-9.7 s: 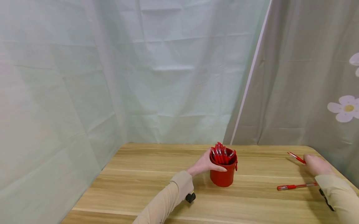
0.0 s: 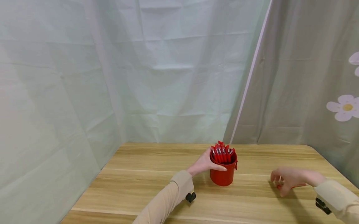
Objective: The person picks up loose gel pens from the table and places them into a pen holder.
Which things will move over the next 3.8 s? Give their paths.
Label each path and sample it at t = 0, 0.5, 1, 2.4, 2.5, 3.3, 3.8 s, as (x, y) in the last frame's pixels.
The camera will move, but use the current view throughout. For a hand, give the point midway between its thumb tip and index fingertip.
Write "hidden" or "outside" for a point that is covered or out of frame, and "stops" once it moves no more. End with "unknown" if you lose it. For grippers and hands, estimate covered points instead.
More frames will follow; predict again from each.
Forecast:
red gel pen: (295, 185) (288, 185) (281, 185) (274, 173) (273, 171) (265, 158) hidden
right hand: (273, 189) (280, 188) (279, 188) (266, 174) (265, 173) (256, 161) unknown

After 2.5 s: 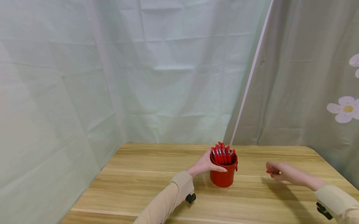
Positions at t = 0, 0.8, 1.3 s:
red gel pen: (274, 172) (265, 159) hidden
right hand: (265, 174) (256, 162) unknown

